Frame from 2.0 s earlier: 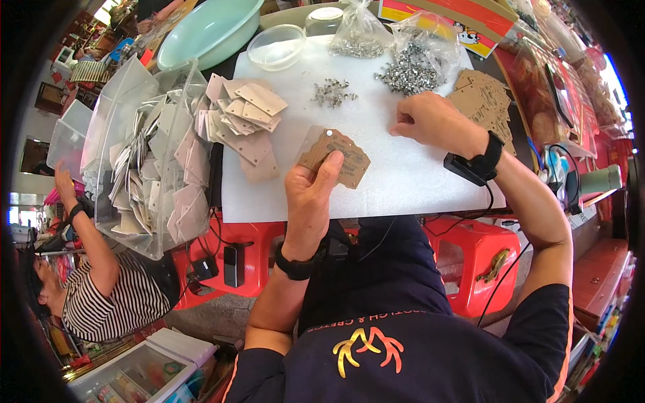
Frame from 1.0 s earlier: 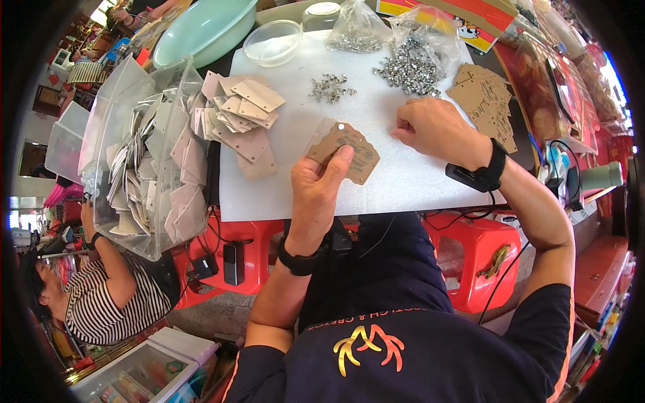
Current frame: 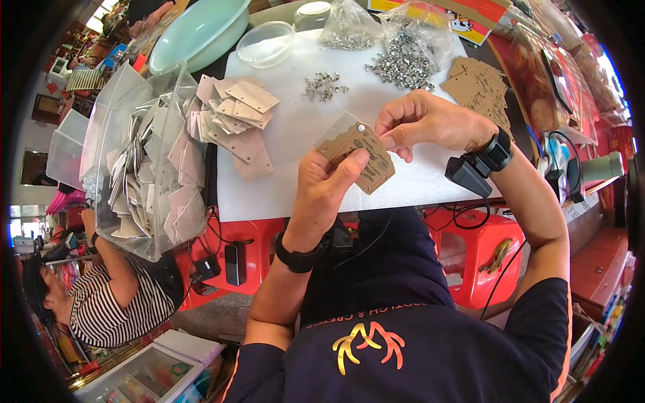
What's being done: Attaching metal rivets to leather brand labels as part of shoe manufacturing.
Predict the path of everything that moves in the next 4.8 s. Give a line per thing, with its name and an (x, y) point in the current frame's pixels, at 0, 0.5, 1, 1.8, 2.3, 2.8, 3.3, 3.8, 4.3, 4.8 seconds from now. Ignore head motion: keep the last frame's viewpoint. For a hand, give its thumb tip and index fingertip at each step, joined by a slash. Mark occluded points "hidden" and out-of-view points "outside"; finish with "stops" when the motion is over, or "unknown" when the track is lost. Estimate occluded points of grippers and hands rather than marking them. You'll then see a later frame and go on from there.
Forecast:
brown printed label with backing and rivets: (357, 152) (353, 152) (352, 148) (340, 136) (341, 147) stops
left hand: (359, 153)/(369, 140) (359, 153)/(364, 139) (359, 152)/(362, 135) (354, 141)/(356, 125) (354, 149)/(361, 141) stops
right hand: (384, 141)/(381, 148) (386, 152)/(378, 150) (385, 152)/(378, 145) (373, 139)/(371, 143) (374, 158)/(376, 151) (440, 85)/(438, 81) (439, 98)/(440, 95) (423, 121)/(422, 127) (423, 130)/(421, 122) (432, 122)/(429, 118)

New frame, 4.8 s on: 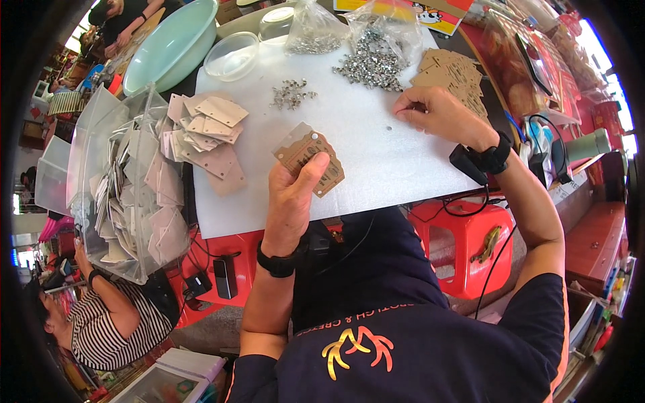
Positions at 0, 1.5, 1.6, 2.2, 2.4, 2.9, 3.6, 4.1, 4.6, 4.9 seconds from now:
brown printed label with backing and rivets: (309, 158) (314, 153) (314, 152) (316, 156) (317, 155) (320, 158) (315, 150) (311, 142) (268, 163) (259, 167)
small silver rivet cap: (389, 128) (343, 144) (342, 144) hidden hidden hidden (338, 143) (336, 131) (287, 153) (276, 156)
left hand: (322, 154)/(326, 145) (333, 150)/(339, 140) (333, 150)/(339, 141) (335, 153)/(341, 144) (334, 154)/(340, 145) (338, 158)/(343, 144) (327, 147)/(335, 138) (327, 150)/(331, 133) (293, 177)/(283, 152) (282, 181)/(273, 162)
right hand: (404, 118)/(401, 115) (352, 153)/(352, 145) (352, 152)/(353, 145) (354, 155)/(356, 147) (351, 152)/(353, 143) (353, 159)/(353, 151) (360, 144)/(354, 160) (354, 149)/(350, 160) (329, 138)/(335, 140) (330, 73)/(336, 76)

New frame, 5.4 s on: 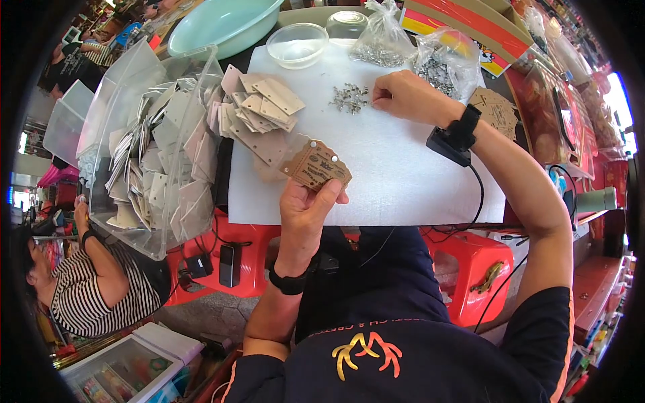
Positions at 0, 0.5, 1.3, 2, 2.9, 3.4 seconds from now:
brown printed label with backing and rivets: (315, 164) (316, 161) (338, 144) (351, 134) (363, 136) (362, 138)
small silver rivet cap: (335, 158) (335, 155) (358, 137) (373, 129) (388, 130) (390, 132)
left hand: (336, 183)/(330, 160) (336, 181)/(333, 161) (357, 162)/(356, 140) (369, 152)/(369, 130) (378, 153)/(383, 131) (382, 155)/(380, 131)
right hand: (381, 100)/(382, 98) (414, 131)/(417, 129) (428, 155)/(429, 150) (427, 154)/(429, 153) (404, 159)/(392, 162) (405, 155)/(390, 160)

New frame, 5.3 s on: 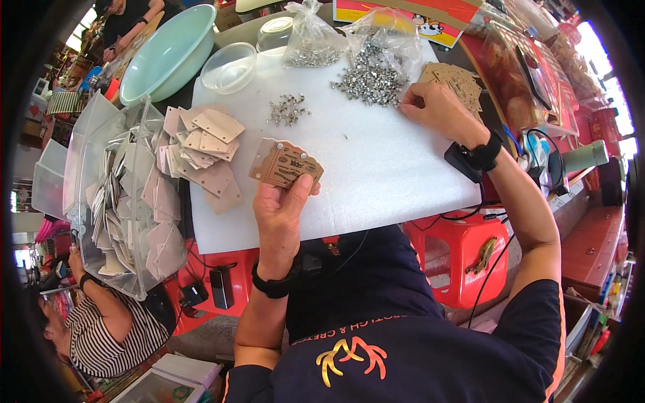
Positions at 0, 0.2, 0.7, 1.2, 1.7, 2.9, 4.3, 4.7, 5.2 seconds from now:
brown printed label with backing and rivets: hidden (286, 165) (287, 164) (287, 165) (301, 154) (300, 165) (304, 161) (308, 164) (309, 166)
small silver rivet cap: hidden (304, 156) (304, 155) (305, 155) (323, 143) hidden (321, 146) (331, 152) (333, 162)
small silver rivet cap: hidden hidden (401, 126) (378, 144) (345, 169) (330, 170) (337, 172) (342, 179) hidden
right hand: (407, 106)/(412, 103) (411, 119)/(413, 115) (418, 117)/(418, 112) (412, 125)/(413, 120) (356, 175)/(359, 170) (337, 174)/(341, 171) (354, 165)/(339, 174) (352, 165)/(348, 182) (349, 180)/(351, 185)

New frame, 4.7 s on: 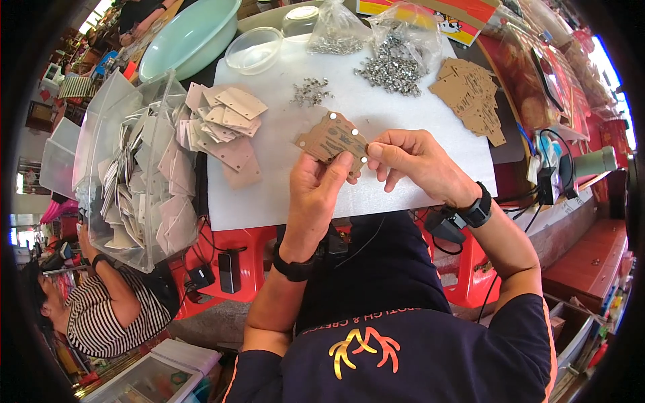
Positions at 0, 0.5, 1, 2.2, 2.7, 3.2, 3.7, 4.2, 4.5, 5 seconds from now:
brown printed label with backing and rivets: (332, 142) (332, 145) (374, 17) hidden hidden hidden hidden hidden hidden hidden
brown printed leather label: hidden hidden hidden hidden (451, 89) (451, 107) (320, 171) (238, 219) (254, 217) (269, 208)
pale grey backing piece with holes: hidden hidden hidden hidden hidden hidden (242, 101) (242, 101) (241, 101) (259, 87)
left hand: (345, 156)/(345, 129) (361, 166)/(342, 131) (349, 163)/(335, 128) (334, 165)/(339, 151) (343, 167)/(347, 154) (344, 165)/(350, 155) (311, 188)/(315, 168) (231, 226)/(236, 214) (247, 223)/(252, 211) (263, 211)/(272, 204)
right hand: (374, 145)/(369, 163) (371, 160)/(372, 167) (416, 33)/(415, 51) (448, 102)/(450, 82) (454, 103)/(453, 75) (465, 93)/(461, 94) (349, 161)/(343, 158) (271, 135)/(257, 109) (273, 115)/(256, 99) (284, 81)/(290, 90)

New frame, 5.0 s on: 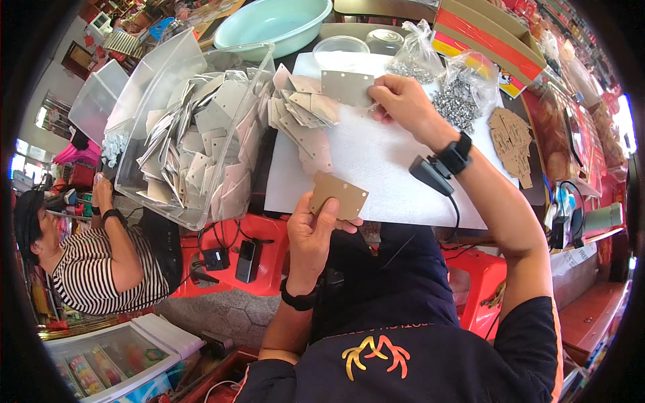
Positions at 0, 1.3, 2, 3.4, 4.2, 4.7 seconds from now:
brown printed leather label: (338, 197) (383, 153) (405, 157) (409, 168) (414, 174) (424, 157)
pale grey backing piece with holes: (348, 89) (418, 154) (420, 159) (418, 162) (412, 170) (423, 155)
left hand: (333, 199)/(340, 195) (374, 168)/(378, 142) (395, 195)/(400, 144) (425, 199)/(393, 146) (404, 174)/(409, 166) (417, 178)/(419, 170)
right hand: (371, 91)/(373, 100) (444, 156)/(438, 164) (424, 170)/(411, 172) (433, 176)/(425, 179) (434, 173)/(429, 175) (450, 139)/(438, 141)

